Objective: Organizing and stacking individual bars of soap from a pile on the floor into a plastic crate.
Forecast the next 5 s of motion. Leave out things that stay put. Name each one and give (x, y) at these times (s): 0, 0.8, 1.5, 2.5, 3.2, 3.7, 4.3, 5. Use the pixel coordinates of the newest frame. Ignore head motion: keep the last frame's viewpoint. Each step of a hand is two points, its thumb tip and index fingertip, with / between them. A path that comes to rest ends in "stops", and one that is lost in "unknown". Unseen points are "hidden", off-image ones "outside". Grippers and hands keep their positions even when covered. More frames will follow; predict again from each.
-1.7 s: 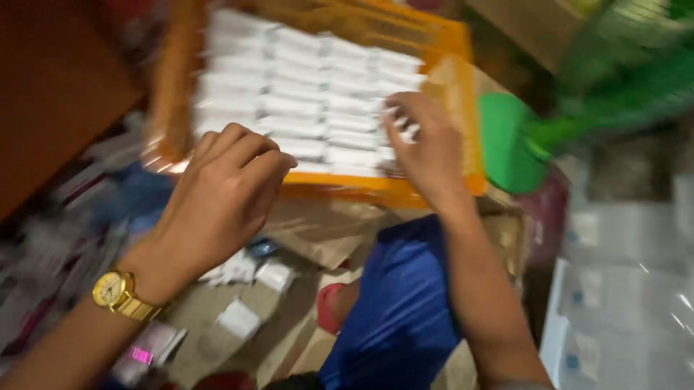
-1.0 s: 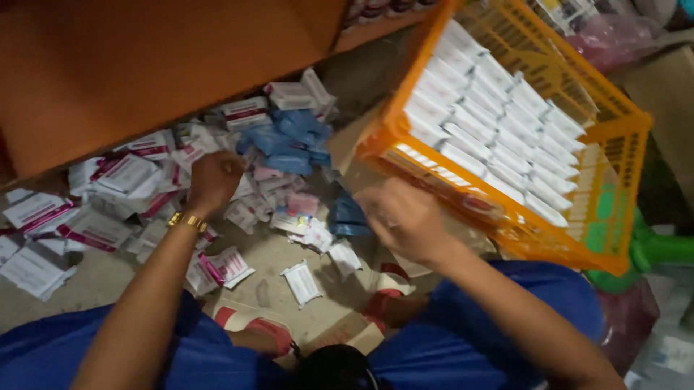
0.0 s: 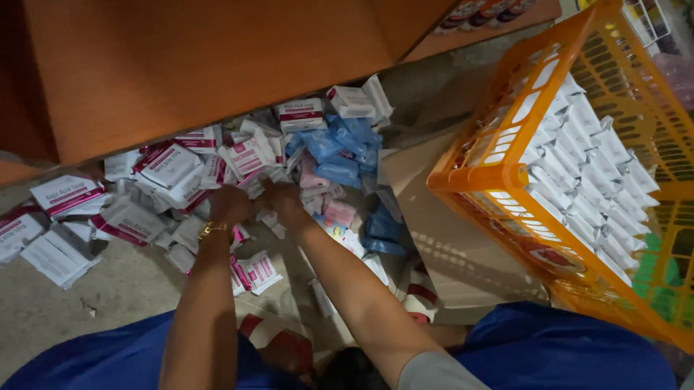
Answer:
white and pink wrapped soap bar: hidden (325, 222) (499, 325) outside (687, 309) (642, 295) (623, 292) (654, 292)
left hand: (256, 208)/(246, 202) (318, 204)/(311, 206) (456, 312)/(457, 298) outside (680, 303)/(676, 284) (635, 294)/(638, 280) (611, 296)/(607, 275) (651, 306)/(651, 281)
right hand: (266, 190)/(256, 183) (335, 224)/(337, 228) (537, 365)/(527, 311) outside outside/(685, 295) (647, 314)/(638, 290) (628, 312)/(631, 288) (650, 314)/(651, 292)

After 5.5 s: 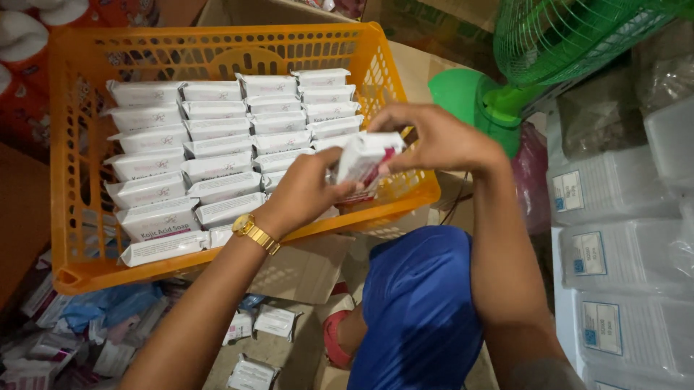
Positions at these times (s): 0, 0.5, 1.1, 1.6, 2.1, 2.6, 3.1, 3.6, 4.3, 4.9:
white and pink wrapped soap bar: (367, 159) (366, 186) (367, 202) (363, 203) (359, 203) (363, 202) (362, 200) (354, 212) stops
left hand: (359, 184)/(350, 158) (356, 207)/(352, 191) (351, 208)/(349, 191) (340, 213)/(340, 202) (335, 203)/(328, 197) (331, 201)/(321, 196) (333, 200)/(323, 192) (331, 170)/(323, 169) (47, 355)/(41, 362) (103, 366)/(103, 362)
right hand: (383, 174)/(370, 133) (385, 200)/(369, 171) (393, 199)/(385, 185) (383, 195)/(376, 178) (385, 188)/(375, 182) (388, 177)/(383, 152) (385, 197)/(375, 165) (381, 169)/(366, 151) (159, 318)/(117, 338) (143, 360)/(127, 358)

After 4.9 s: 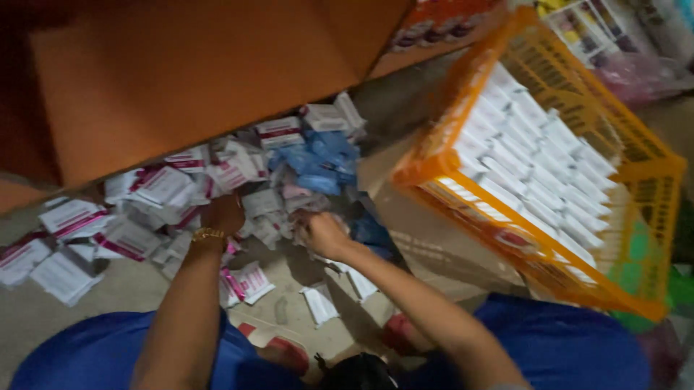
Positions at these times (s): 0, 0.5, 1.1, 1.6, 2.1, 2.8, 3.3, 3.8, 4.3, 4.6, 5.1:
white and pink wrapped soap bar: hidden hidden (275, 193) (470, 212) (612, 178) (561, 174) (564, 182) (569, 179) (593, 194) stops
left hand: (252, 206)/(249, 204) (219, 222)/(217, 208) (266, 207)/(266, 190) (398, 217)/(398, 181) (575, 199)/(596, 183) (544, 201)/(551, 184) (547, 201)/(552, 182) (547, 201)/(556, 182) (554, 177)/(580, 163) (456, 163)/(481, 144) (233, 167)/(237, 166)
right hand: (299, 228)/(289, 216) (229, 230)/(230, 204) (284, 213)/(285, 193) (515, 256)/(510, 206) (598, 185)/(616, 183) (556, 186)/(554, 183) (558, 205)/(556, 201) (561, 192)/(562, 185) (582, 166)/(581, 153) (552, 175)/(578, 132) (308, 207)/(302, 190)

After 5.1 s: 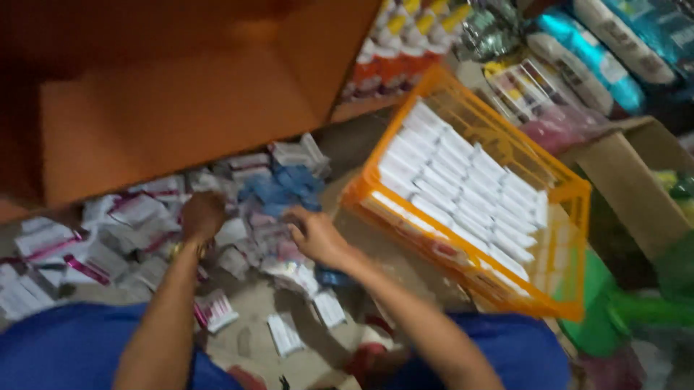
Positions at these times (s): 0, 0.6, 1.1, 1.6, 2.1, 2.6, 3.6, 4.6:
white and pink wrapped soap bar: (288, 155) (288, 155) (272, 164) (291, 162) (377, 204) (390, 213) (390, 207) (401, 215)
left hand: (222, 203)/(226, 203) (258, 181)/(260, 178) (260, 191)/(251, 177) (284, 172)/(281, 150) (350, 209)/(341, 193) (347, 210)/(352, 203) (359, 225)/(353, 207) (358, 227)/(352, 205)
right hand: (287, 231)/(283, 217) (278, 176)/(277, 159) (283, 181)/(277, 157) (308, 165)/(311, 126) (406, 214)/(413, 188) (445, 212)/(428, 204) (440, 210)/(429, 203) (458, 215)/(457, 201)

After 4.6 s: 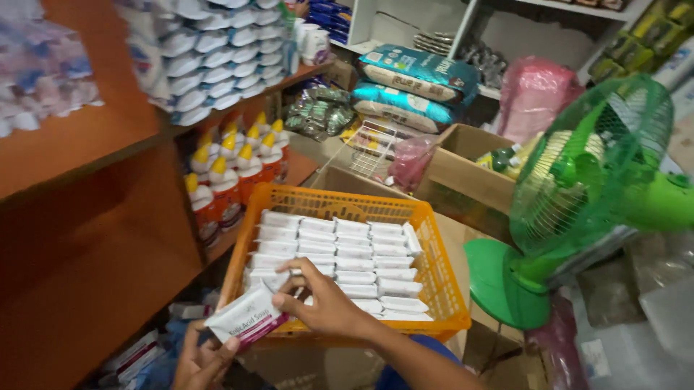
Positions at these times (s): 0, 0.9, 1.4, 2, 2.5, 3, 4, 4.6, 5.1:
white and pink wrapped soap bar: (248, 315) (419, 243) (408, 242) (410, 244) (417, 243) (420, 245) (421, 248) (425, 249) (428, 250)
left hand: (232, 342)/(222, 322) (406, 255)/(409, 250) (400, 257)/(404, 252) (400, 254)/(404, 249) (411, 278)/(408, 245) (410, 278)/(407, 247) (411, 276)/(406, 245) (398, 256)/(400, 240) (234, 261)/(235, 249)
right hand: (276, 296)/(281, 279) (426, 249)/(432, 245) (416, 243)/(417, 235) (417, 251)/(407, 240) (420, 260)/(413, 241) (427, 266)/(427, 261) (433, 258)/(435, 256) (419, 252)/(422, 253) (321, 246)/(314, 240)

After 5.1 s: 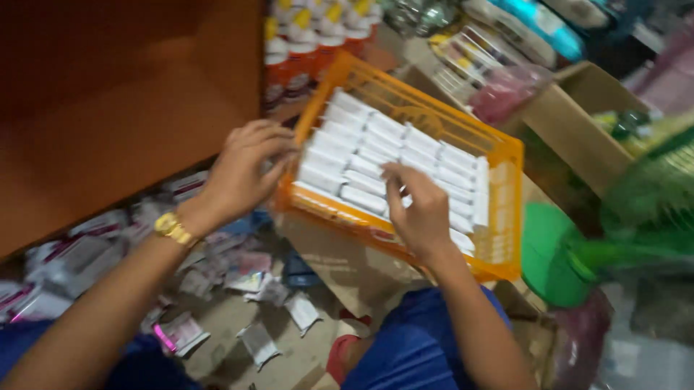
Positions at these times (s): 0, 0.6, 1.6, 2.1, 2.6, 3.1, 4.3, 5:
white and pink wrapped soap bar: hidden (155, 228) (172, 209) (177, 206) (217, 236) (365, 223) (454, 238) (463, 238)
left hand: (290, 163)/(294, 151) (147, 215)/(147, 204) (167, 221)/(169, 214) (145, 192)/(165, 180) (197, 205)/(218, 203) (349, 180)/(347, 182) (441, 250)/(454, 234) (446, 250)/(460, 233)
right hand: (389, 179)/(386, 170) (192, 243)/(182, 230) (182, 214)/(195, 215) (189, 227)/(196, 207) (210, 250)/(218, 220) (366, 232)/(366, 170) (462, 223)/(467, 220) (470, 234)/(477, 224)

